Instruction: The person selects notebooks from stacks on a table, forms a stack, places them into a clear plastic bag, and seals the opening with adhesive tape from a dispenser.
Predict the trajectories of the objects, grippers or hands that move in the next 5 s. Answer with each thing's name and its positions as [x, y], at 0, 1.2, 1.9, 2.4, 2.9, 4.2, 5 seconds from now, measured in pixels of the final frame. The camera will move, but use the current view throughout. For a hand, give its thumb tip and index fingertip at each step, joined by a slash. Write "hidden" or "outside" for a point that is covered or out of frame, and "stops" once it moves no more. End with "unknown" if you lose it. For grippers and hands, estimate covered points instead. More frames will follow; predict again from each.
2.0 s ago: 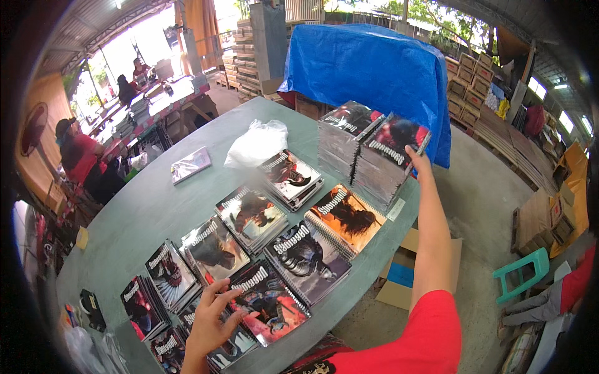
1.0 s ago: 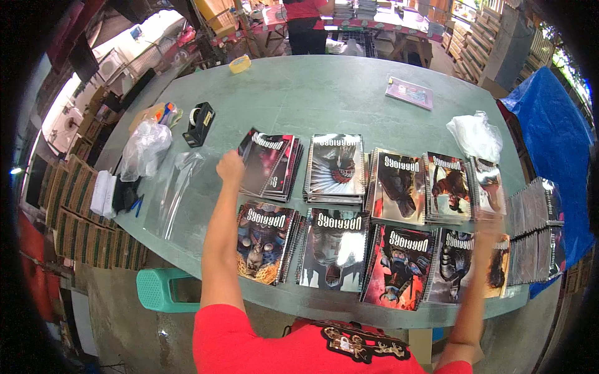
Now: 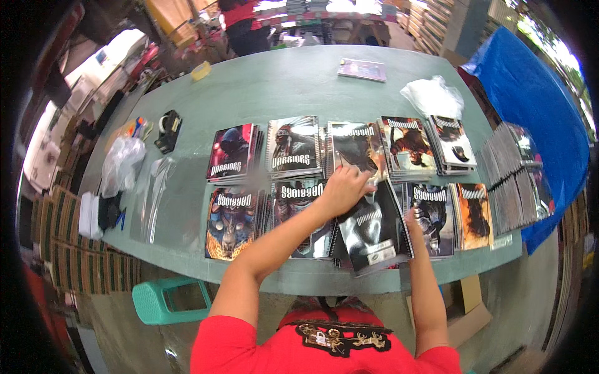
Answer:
stack of spiral notebooks: [374, 229] [366, 244] [374, 247] [461, 222] [461, 228] [462, 221] [488, 233]
left hand: [360, 185]/[357, 174] [213, 240]/[198, 244] [312, 191]/[327, 184] [379, 256]/[385, 232] [417, 222]/[410, 210] [375, 136]/[372, 133] [457, 164]/[458, 143]
right hand: [402, 211]/[384, 214] [383, 229]/[381, 214] [393, 220]/[386, 211] [469, 221]/[463, 210] [463, 215]/[451, 212] [456, 226]/[448, 219] [495, 230]/[480, 228]

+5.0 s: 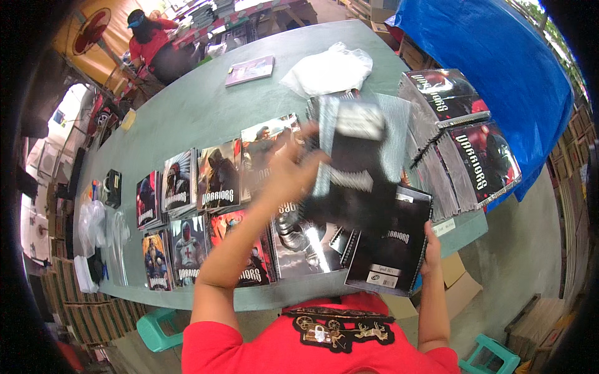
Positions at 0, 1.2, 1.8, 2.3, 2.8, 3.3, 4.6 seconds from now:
stack of spiral notebooks: [391, 241] [398, 264] [394, 264] [388, 263] [398, 276] [292, 320] [104, 262]
left hand: [320, 161]/[315, 133] [391, 264]/[391, 247] [353, 113]/[351, 89] [394, 182]/[397, 156] [383, 281]/[405, 271] [257, 307]/[246, 267] [117, 273]/[105, 253]
right hand: [426, 222]/[406, 219] [433, 247]/[407, 240] [426, 259]/[407, 252] [401, 272]/[406, 256] [439, 264]/[411, 246] [337, 316]/[330, 287] [110, 274]/[115, 245]

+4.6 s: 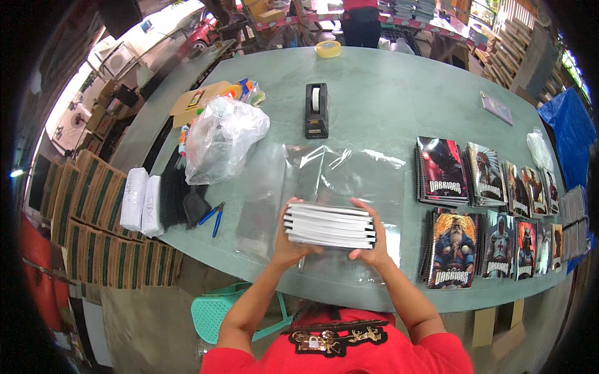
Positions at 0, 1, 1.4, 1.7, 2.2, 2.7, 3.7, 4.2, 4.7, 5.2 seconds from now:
stack of spiral notebooks: [329, 226] [327, 235] [321, 199] [323, 203] [322, 202] [325, 202] [325, 202] [325, 205] [322, 200] [320, 203]
clear plastic wrap: [343, 192] [343, 192] [343, 192] [343, 192] [333, 214] [339, 220] [349, 213] [329, 208] [324, 201] [322, 205]
left hand: [321, 250]/[292, 204] [305, 240]/[308, 212] [303, 234]/[308, 223] [304, 237]/[309, 227] [347, 274]/[342, 265] [366, 273]/[362, 270] [327, 232]/[328, 212] [319, 192]/[310, 172] [350, 143]/[356, 136] [335, 147]/[332, 143]
right hand: [346, 256]/[362, 202] [337, 245]/[353, 220] [327, 223]/[343, 234] [330, 231]/[352, 246] [354, 207]/[360, 235] [411, 256]/[391, 271] [378, 218]/[384, 224] [310, 224]/[319, 225] [307, 229]/[319, 207] [322, 217]/[324, 207]

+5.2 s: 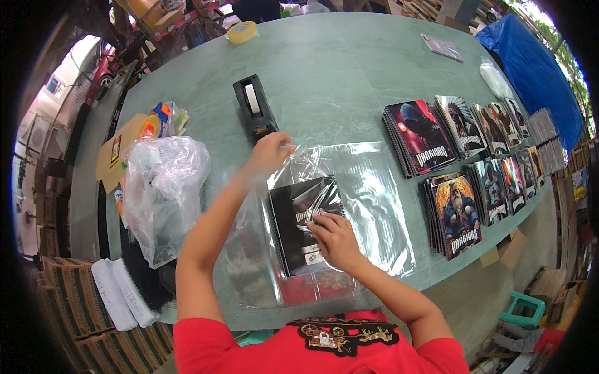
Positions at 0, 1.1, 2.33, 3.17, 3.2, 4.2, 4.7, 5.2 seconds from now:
stack of spiral notebooks: [309, 224] [315, 220] [311, 225] [314, 223] [314, 224] [311, 222] [317, 228] [322, 228]
clear plastic wrap: [309, 223] [332, 220] [314, 225] [315, 223] [315, 223] [303, 226] [314, 227] [321, 227]
left hand: [296, 150]/[291, 145] [351, 246]/[345, 228] [323, 170]/[326, 170] [314, 169]/[316, 164] [313, 170]/[315, 165] [268, 246]/[268, 246] [327, 250]/[315, 248] [326, 254]/[319, 249]
right hand: [315, 236]/[312, 225] [371, 208]/[368, 221] [313, 274]/[308, 239] [303, 246]/[304, 221] [303, 246]/[304, 221] [317, 248]/[303, 203] [323, 253]/[305, 212] [308, 187]/[302, 169]

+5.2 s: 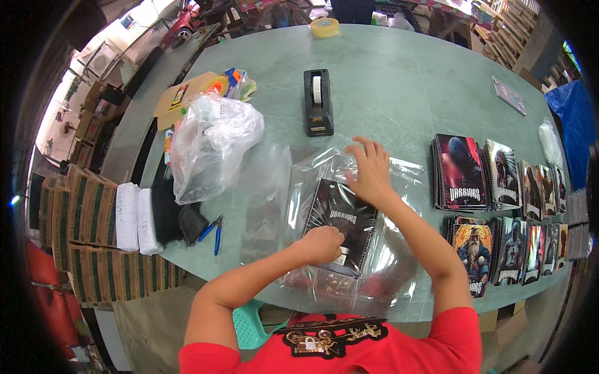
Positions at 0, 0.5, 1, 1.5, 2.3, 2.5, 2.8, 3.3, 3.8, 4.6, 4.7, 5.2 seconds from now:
stack of spiral notebooks: [341, 225] [341, 226] [338, 228] [341, 227] [347, 235] [347, 232] [349, 237] [346, 238] [342, 239] [343, 244] [345, 243] [345, 240]
clear plastic wrap: [341, 225] [341, 223] [338, 226] [341, 225] [347, 232] [348, 230] [349, 237] [346, 250] [342, 239] [343, 244] [345, 243] [339, 249]
left hand: [335, 251]/[331, 244] [309, 111]/[303, 118] [310, 136]/[305, 140] [346, 219]/[331, 203] [332, 241]/[321, 203] [331, 242]/[322, 206] [336, 244]/[312, 210] [309, 306]/[326, 295] [368, 222]/[391, 201] [349, 245]/[346, 240] [348, 239]/[348, 234] [317, 225]/[313, 194]
right hand: [340, 183]/[340, 165] [338, 234]/[343, 230] [336, 243]/[359, 194] [345, 237]/[375, 194] [367, 246]/[382, 218] [368, 238]/[384, 217] [372, 236]/[390, 206] [371, 264]/[378, 247] [359, 266]/[346, 250] [354, 268]/[342, 252] [354, 269]/[342, 254] [357, 266]/[349, 257]

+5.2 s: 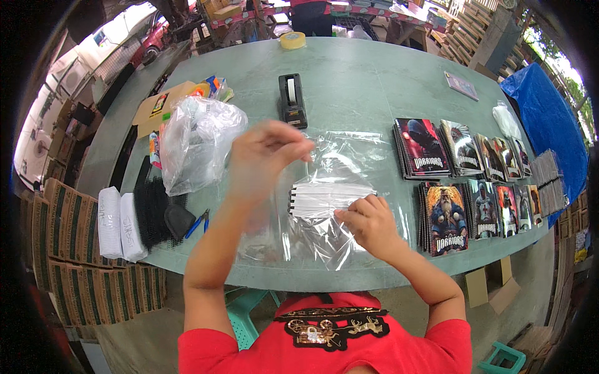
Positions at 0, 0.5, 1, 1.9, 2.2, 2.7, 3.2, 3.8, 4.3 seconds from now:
stack of spiral notebooks: [331, 201] [335, 199] [331, 206] [325, 215] [319, 214] [324, 202] [322, 206] [358, 203] [354, 197]
clear plastic wrap: [329, 201] [335, 199] [334, 210] [325, 215] [319, 214] [325, 205] [322, 206] [358, 203] [359, 203]
left hand: [312, 171]/[305, 148] [329, 206]/[326, 173] [319, 234]/[325, 221] [290, 102]/[286, 111] [279, 127]/[279, 132] [326, 224]/[323, 236] [359, 251]/[360, 246] [321, 180]/[324, 183] [318, 249]/[335, 241]
right hand: [346, 224]/[338, 216] [344, 208]/[357, 180] [357, 227]/[347, 218] [350, 238]/[323, 218] [347, 233]/[320, 216] [349, 224]/[321, 208] [339, 218]/[332, 155] [416, 190]/[391, 178] [378, 231]/[383, 208]

